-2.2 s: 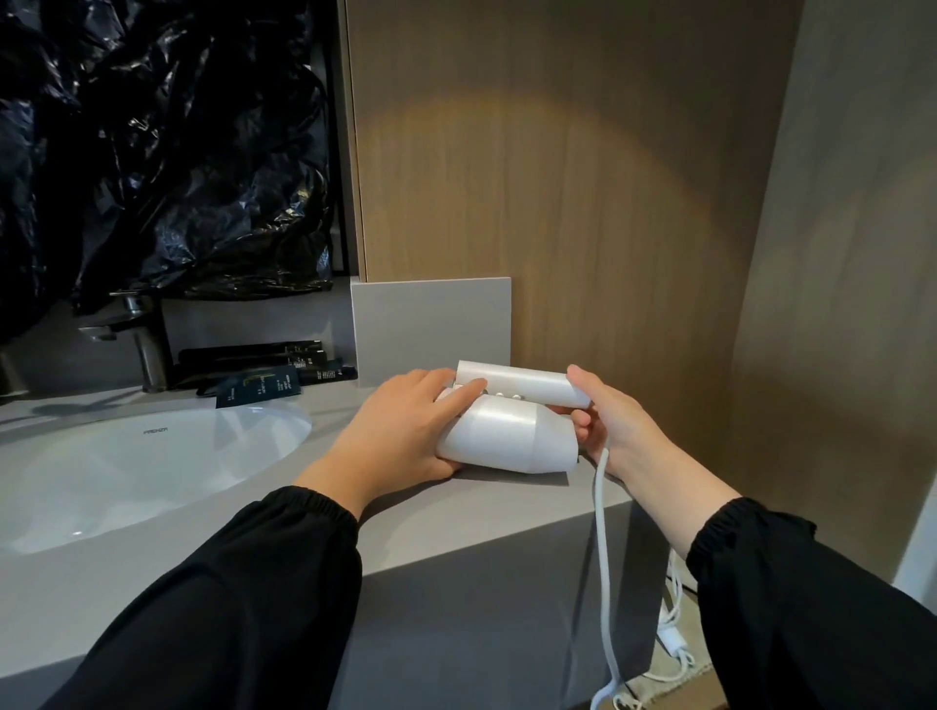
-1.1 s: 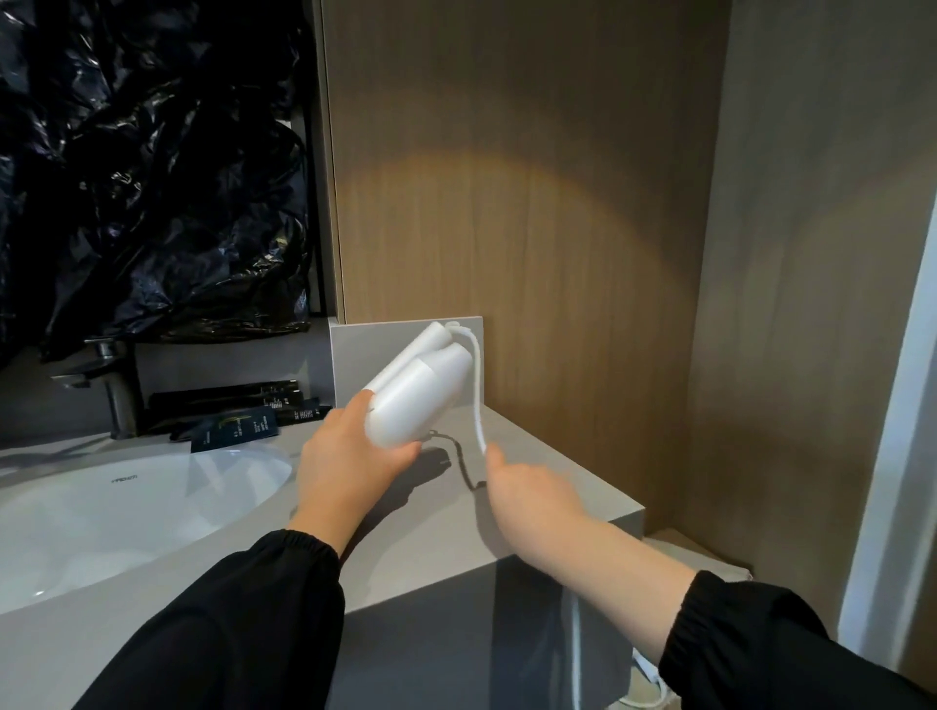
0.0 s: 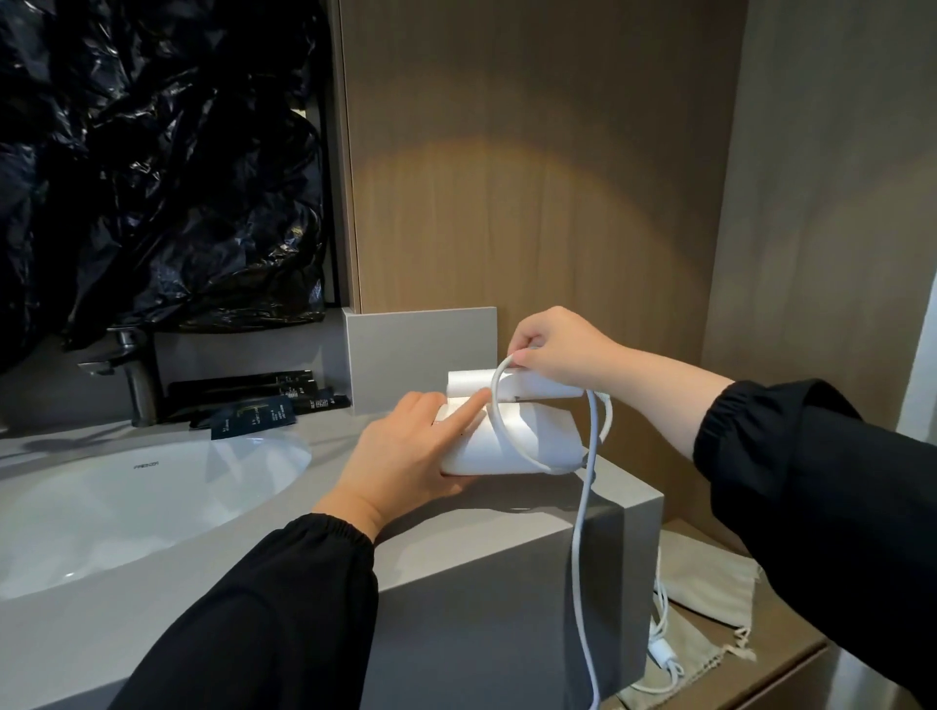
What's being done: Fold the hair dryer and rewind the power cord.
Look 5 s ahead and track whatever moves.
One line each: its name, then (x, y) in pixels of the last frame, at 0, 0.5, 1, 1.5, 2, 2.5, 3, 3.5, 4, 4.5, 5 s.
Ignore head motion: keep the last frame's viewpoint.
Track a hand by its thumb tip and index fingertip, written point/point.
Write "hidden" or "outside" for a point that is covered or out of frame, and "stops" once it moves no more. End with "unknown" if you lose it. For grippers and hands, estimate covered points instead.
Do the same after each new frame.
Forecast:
white folding hair dryer with cord: (505, 430) (523, 449) (521, 444) (530, 440) (512, 405) (468, 380) (524, 384) (539, 407) (530, 406) (497, 396) (502, 403)
left hand: (461, 478)/(477, 393) (469, 484)/(491, 417) (474, 486)/(482, 417) (478, 481)/(484, 416) (466, 467)/(465, 383) (458, 435)/(427, 366) (505, 449)/(487, 370) (503, 461)/(502, 384) (491, 465)/(492, 388) (465, 470)/(460, 389) (458, 477)/(467, 395)
right hand: (512, 354)/(512, 364) (505, 382)/(538, 391) (556, 374)/(577, 397) (573, 373)/(577, 390) (566, 394)/(547, 397) (540, 429)/(541, 450) (553, 365)/(543, 411) (566, 395)/(555, 427) (560, 397)/(545, 437) (536, 485)/(516, 484) (546, 457)/(525, 468)

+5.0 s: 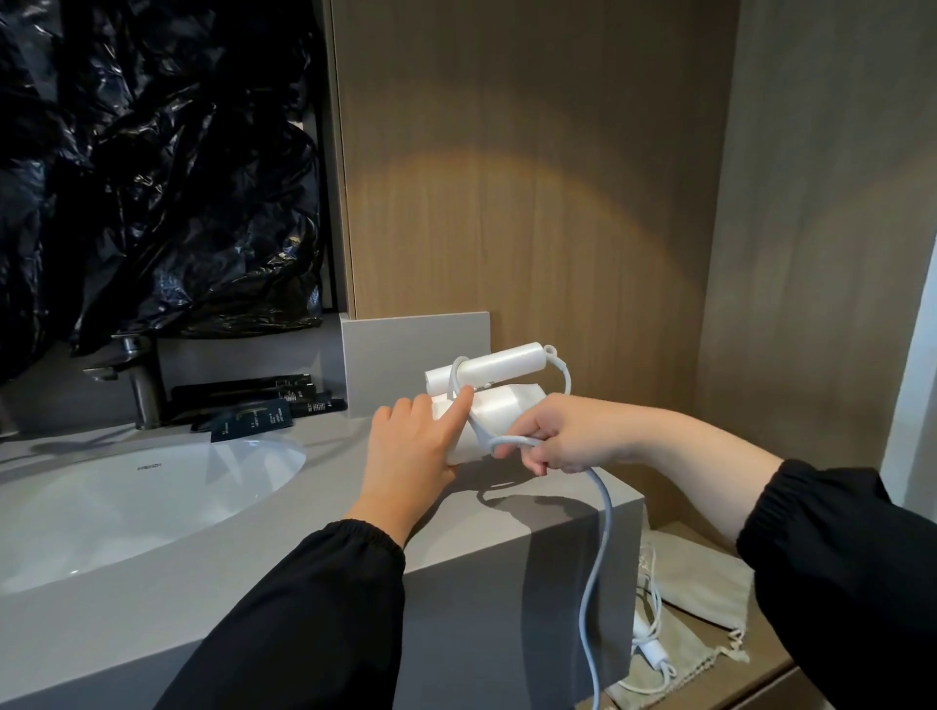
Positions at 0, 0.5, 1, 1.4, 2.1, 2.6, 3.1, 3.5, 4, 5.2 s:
white folding hair dryer with cord: (488, 407) (511, 430) (537, 445) (536, 450) (520, 445) (546, 461) (525, 411) (448, 368) (463, 387) (472, 408)
left hand: (445, 478)/(454, 399) (460, 475)/(479, 399) (483, 474)/(510, 399) (473, 475)/(508, 416) (471, 479)/(490, 416) (494, 491)/(509, 422) (502, 465)/(486, 391) (451, 436)/(408, 365) (443, 451)/(423, 376) (430, 475)/(443, 393)
right hand: (525, 459)/(505, 470) (525, 382)/(525, 389) (523, 383)/(537, 380) (511, 385)/(545, 381) (567, 374)/(580, 396) (581, 382)/(584, 390) (560, 382)/(554, 386) (524, 416)/(523, 447) (505, 451)/(511, 471) (516, 416)/(509, 430)

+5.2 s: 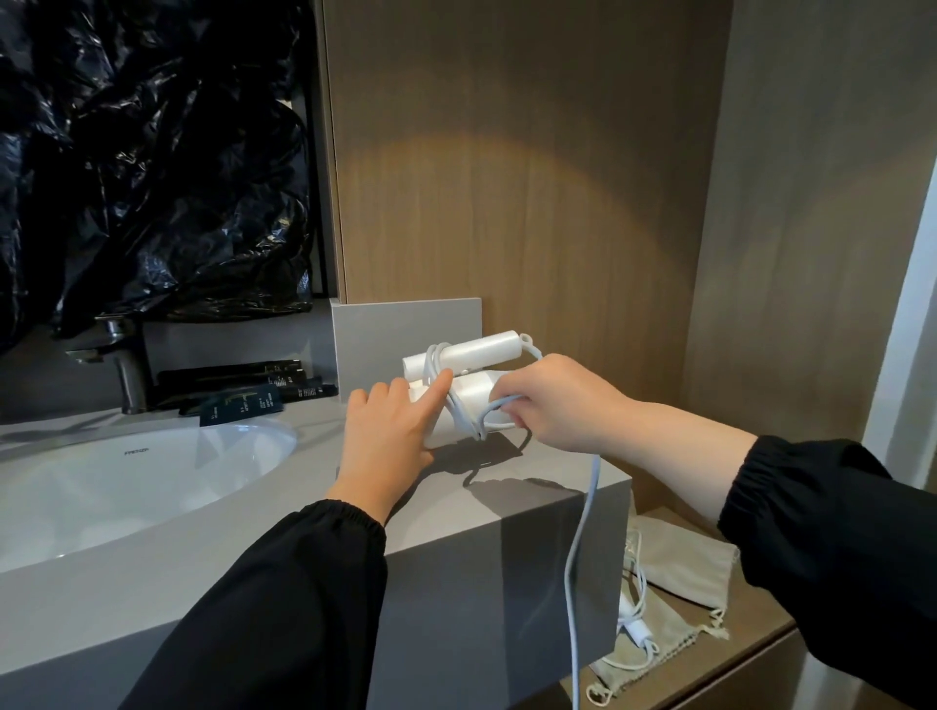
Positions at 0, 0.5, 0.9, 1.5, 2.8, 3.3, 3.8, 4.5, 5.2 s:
white folding hair dryer with cord: (464, 392) (494, 417) (502, 424) (506, 428) (530, 446) (532, 446) (521, 405) (474, 374) (465, 381)
left hand: (422, 458)/(435, 377) (444, 466)/(462, 381) (450, 464)/(474, 385) (454, 465)/(475, 386) (476, 465)/(504, 408) (482, 468)/(508, 408) (483, 457)/(480, 381) (459, 435)/(437, 356) (445, 441)/(428, 360)
right hand: (507, 398)/(501, 412) (518, 380)/(496, 397) (512, 373)/(523, 371) (519, 365)/(529, 365) (567, 376)/(564, 392) (560, 375)/(565, 385) (556, 386)/(546, 392) (526, 404)/(521, 425) (497, 425)/(518, 437)

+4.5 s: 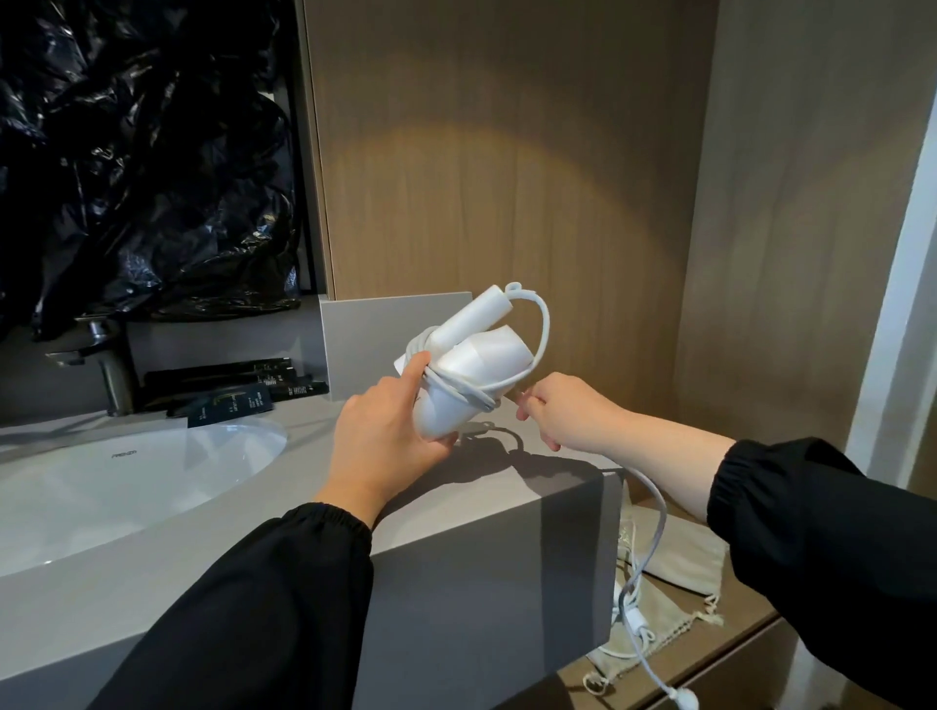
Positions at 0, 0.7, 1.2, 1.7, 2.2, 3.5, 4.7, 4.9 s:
white folding hair dryer with cord: (464, 369) (455, 376) (459, 391) (477, 406) (489, 414) (509, 427) stops
left hand: (451, 430)/(426, 351) (437, 437)/(418, 355) (425, 455)/(435, 371) (450, 461)/(453, 382) (454, 456)/(465, 386) (461, 454)/(496, 391) (460, 456)/(491, 400) (459, 460)/(488, 397)
right hand: (517, 398)/(513, 419) (489, 420)/(510, 431) (493, 431)/(507, 438) (503, 417)/(537, 404) (511, 384)/(535, 378) (496, 357)/(513, 353) (543, 353)/(541, 380) (528, 357)/(542, 384)

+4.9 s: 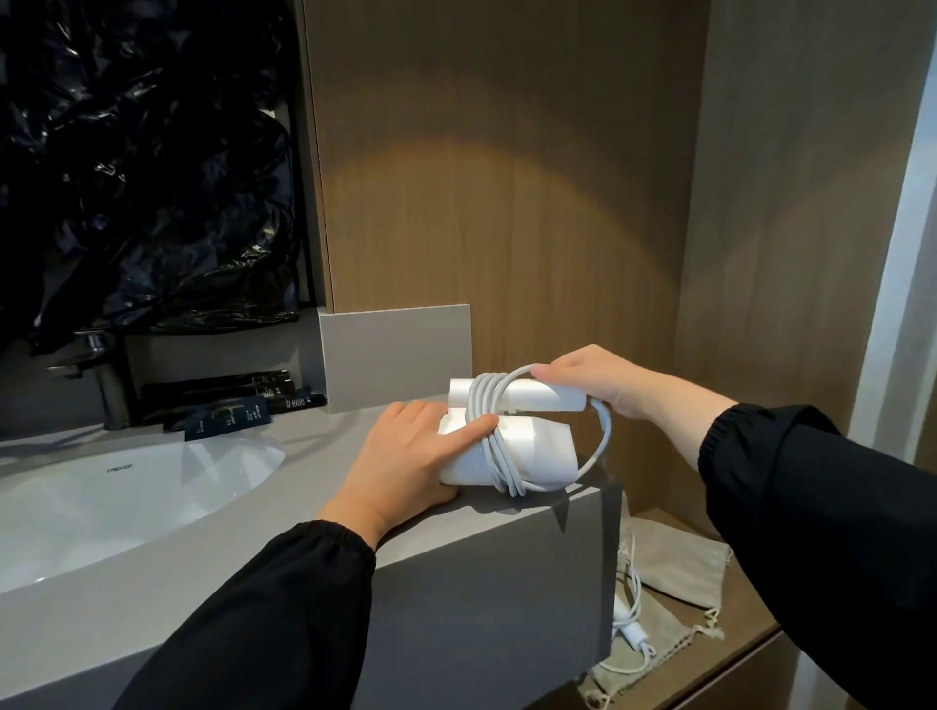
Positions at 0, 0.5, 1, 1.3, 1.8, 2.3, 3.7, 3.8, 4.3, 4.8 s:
white folding hair dryer with cord: (507, 439) (511, 437) (522, 448) (520, 436) (492, 400) (480, 397) (492, 424) (500, 424) (559, 418) (574, 429)
left hand: (458, 473)/(487, 410) (463, 455)/(501, 399) (466, 476)/(500, 415) (472, 483)/(493, 407) (461, 471)/(457, 385) (460, 471)/(450, 381) (442, 484)/(475, 408) (448, 475)/(484, 407) (509, 455)/(542, 398) (522, 462)/(559, 401)
right hand: (527, 370)/(540, 396) (518, 358)/(558, 385) (540, 380)/(545, 387) (559, 382)/(557, 394) (534, 400)/(531, 427) (529, 447)/(520, 441) (533, 451)/(523, 444) (533, 434)/(534, 427) (601, 384)/(598, 388) (590, 368)/(589, 372)

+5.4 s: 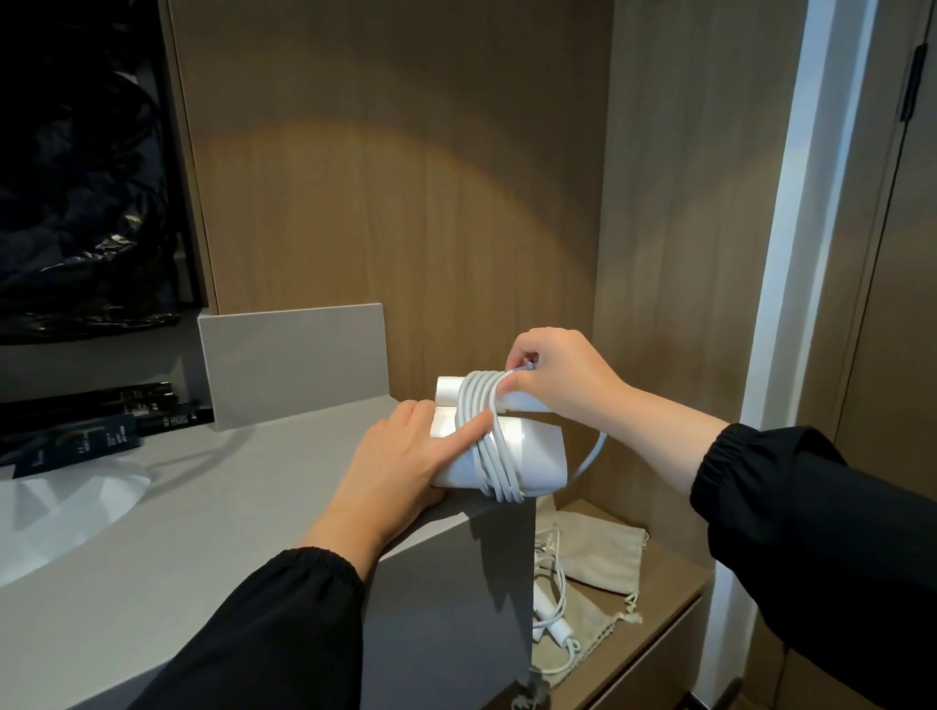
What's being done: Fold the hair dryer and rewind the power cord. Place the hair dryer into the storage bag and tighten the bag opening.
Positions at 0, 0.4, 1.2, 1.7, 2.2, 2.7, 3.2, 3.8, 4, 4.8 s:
white folding hair dryer with cord: (495, 441) (499, 443) (497, 441) (501, 446) (503, 452) (522, 443) (667, 438) (736, 539) (729, 572) (719, 586)
left hand: (442, 479)/(477, 407) (449, 480)/(486, 413) (446, 486)/(483, 413) (448, 485)/(486, 413) (450, 477)/(486, 403) (461, 411)/(441, 357) (670, 435)/(607, 397) (723, 533)/(690, 506) (694, 551)/(697, 558) (633, 582)/(626, 580)
right hand: (493, 378)/(506, 373) (499, 383)/(515, 377) (508, 403)/(507, 368) (503, 409)/(514, 408) (518, 421)/(524, 413) (544, 419)/(560, 419) (702, 439)/(701, 450) (763, 548)/(766, 557) (751, 581)/(757, 588) (738, 595)/(747, 605)

